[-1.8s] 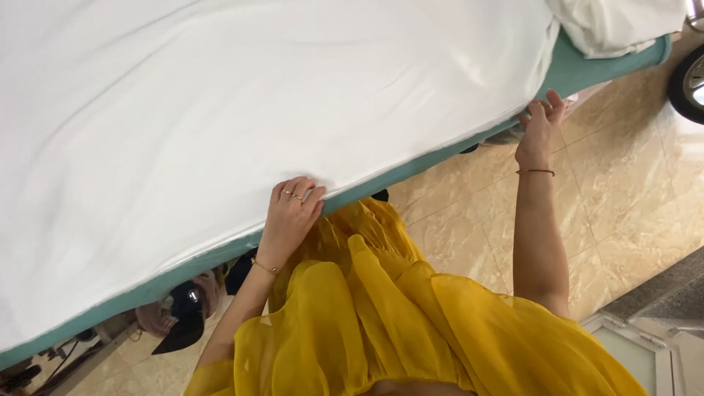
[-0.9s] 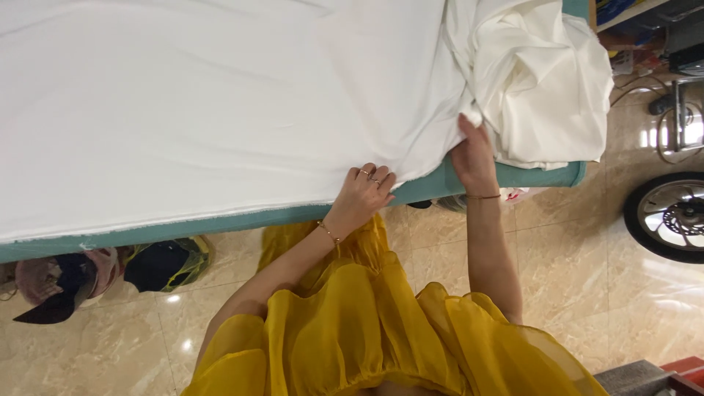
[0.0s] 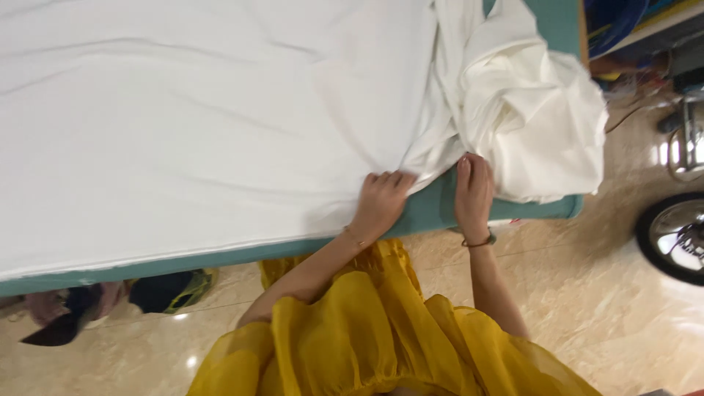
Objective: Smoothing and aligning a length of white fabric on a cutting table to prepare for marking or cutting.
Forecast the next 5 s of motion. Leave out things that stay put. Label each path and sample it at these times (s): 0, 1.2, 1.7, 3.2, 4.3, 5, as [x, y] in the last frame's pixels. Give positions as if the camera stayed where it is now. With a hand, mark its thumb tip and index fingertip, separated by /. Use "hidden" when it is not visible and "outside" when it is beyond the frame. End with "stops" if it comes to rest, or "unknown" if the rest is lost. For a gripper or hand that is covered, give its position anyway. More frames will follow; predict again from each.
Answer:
large white fabric: [280, 116] [312, 106] [299, 102] [251, 108] [205, 76] [210, 72]
left hand: [400, 189]/[412, 178] [394, 202]/[397, 190] [392, 205]/[395, 195] [209, 215]/[214, 199] [152, 180]/[133, 181] [104, 167]/[73, 170]
right hand: [462, 163]/[464, 157] [535, 91]/[566, 50] [402, 191]/[396, 185] [402, 194]/[386, 179] [296, 214]/[277, 194] [360, 194]/[356, 178]

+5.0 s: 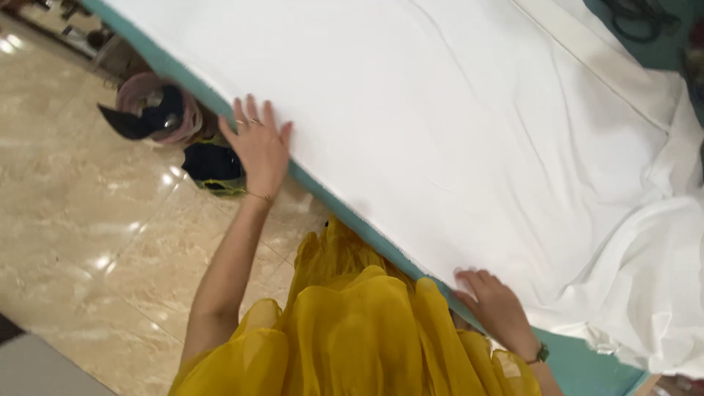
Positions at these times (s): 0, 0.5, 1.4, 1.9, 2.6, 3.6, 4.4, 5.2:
large white fabric: [435, 126] [469, 120] [488, 105] [497, 101] [486, 109] [449, 101] [453, 89] [441, 93]
left hand: [290, 120]/[264, 101] [460, 230]/[467, 193] [504, 232]/[517, 195] [503, 230]/[519, 195] [506, 231]/[520, 198] [486, 216]/[491, 181] [283, 53]/[261, 17] outside
right hand: [457, 295]/[460, 278] [471, 199]/[490, 179] [569, 132]/[578, 112] [567, 135]/[584, 115] [618, 102]/[648, 83] [566, 161]/[589, 143] [324, 134]/[327, 105] [362, 93]/[376, 69]

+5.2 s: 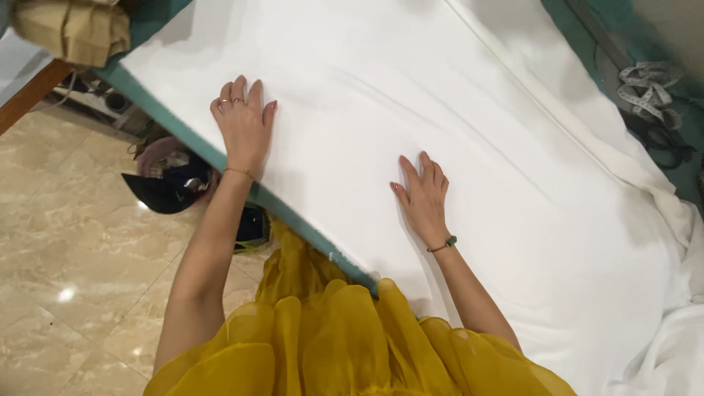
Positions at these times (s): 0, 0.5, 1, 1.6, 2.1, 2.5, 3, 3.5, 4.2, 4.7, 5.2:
large white fabric: [473, 176] [482, 172] [450, 149] [460, 138] [455, 112] [425, 123] [422, 155] [408, 135] [422, 161] [413, 150] [418, 152]
left hand: [278, 105]/[264, 83] [361, 100]/[361, 74] [350, 71]/[357, 59] outside [331, 60]/[336, 12] [166, 69]/[133, 26] [268, 151]/[263, 110] [279, 153]/[281, 130] [284, 135]/[283, 132] [287, 139]/[286, 137] [297, 147]/[303, 142]
right hand: [392, 185]/[402, 160] [408, 167]/[421, 144] [406, 129]/[425, 110] [458, 68]/[476, 48] [410, 117]/[427, 90] [411, 196]/[423, 175] [325, 218]/[328, 192] [354, 223]/[363, 199] [341, 193]/[343, 183] [324, 163]/[321, 156] [331, 173]/[330, 158]

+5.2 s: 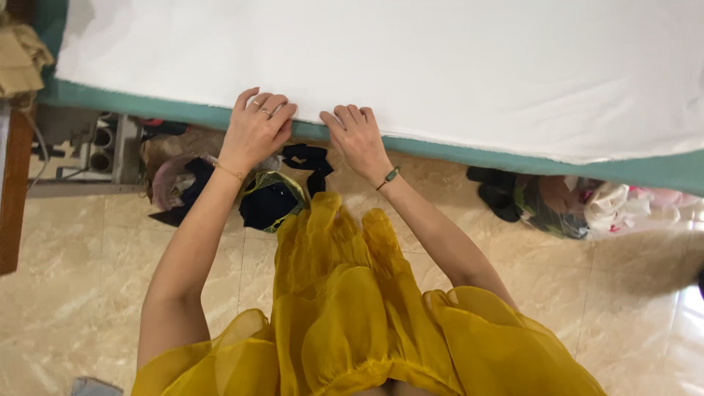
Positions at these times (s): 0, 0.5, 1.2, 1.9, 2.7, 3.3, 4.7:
large white fabric: [412, 61] [407, 58] [354, 69] [441, 91] [441, 115] [447, 113] [446, 99]
left hand: [288, 120]/[291, 111] [388, 141]/[394, 125] [414, 175]/[427, 166] [428, 200]/[441, 161] [490, 219]/[493, 206] [485, 196]/[483, 193] [473, 183]/[480, 174]
right hand: [334, 131]/[326, 115] [454, 151]/[457, 137] [584, 162]/[588, 154] [680, 196]/[651, 176] [655, 185]/[686, 180] [595, 203]/[594, 192] [604, 187]/[609, 173]

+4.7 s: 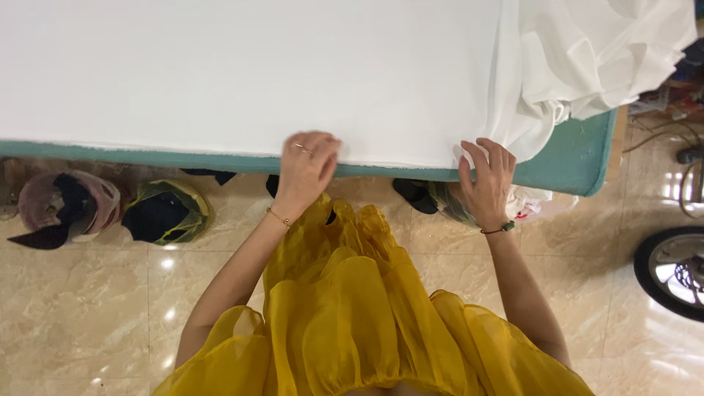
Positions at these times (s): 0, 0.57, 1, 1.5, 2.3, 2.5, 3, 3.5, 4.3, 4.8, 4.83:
large white fabric: [297, 66] [300, 73] [299, 68] [301, 58] [255, 39] [210, 43] [167, 40] [194, 33] outside outside outside
left hand: [339, 156]/[342, 146] [268, 160]/[274, 151] [278, 155]/[283, 148] [291, 149]/[284, 121] [145, 89]/[98, 67] [81, 98]/[34, 85] outside [123, 60]/[83, 28] [181, 14]/outside stops
right hand: [463, 159]/[465, 145] [363, 170]/[359, 161] [345, 163]/[335, 151] [344, 152]/[347, 123] [385, 136]/[407, 102] [334, 127]/[351, 94] [251, 119]/[263, 86] [283, 92]/[301, 61] outside outside outside

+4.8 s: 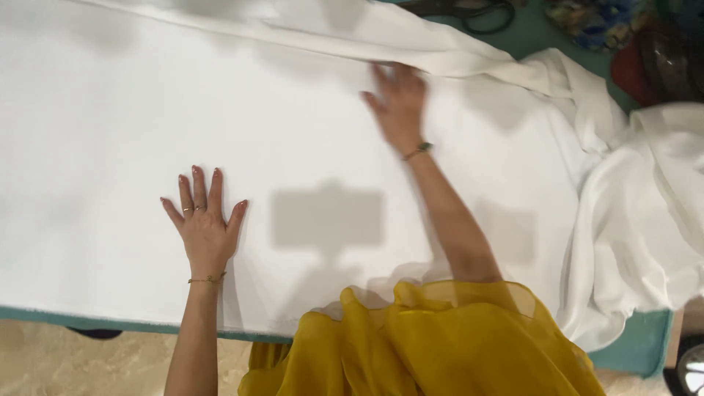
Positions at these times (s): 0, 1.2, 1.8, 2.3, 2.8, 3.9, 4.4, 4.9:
large white fabric: [308, 160] [350, 163] [318, 207] [325, 207] [284, 211] [258, 203] [278, 193] [297, 194]
left hand: [246, 204]/[218, 174] [251, 161]/[217, 134] [126, 218]/[88, 201] [75, 264]/[37, 259] [70, 292]/[57, 289] [89, 295]/[75, 295] [17, 286]/outside [66, 253]/[53, 251]
right hand: [366, 98]/[377, 67] [552, 271]/[580, 266] [444, 216]/[464, 192] [335, 226]/[338, 196] [222, 247]/[207, 220] [164, 281]/[143, 259] [163, 278]/[142, 256] [211, 223]/[196, 196]

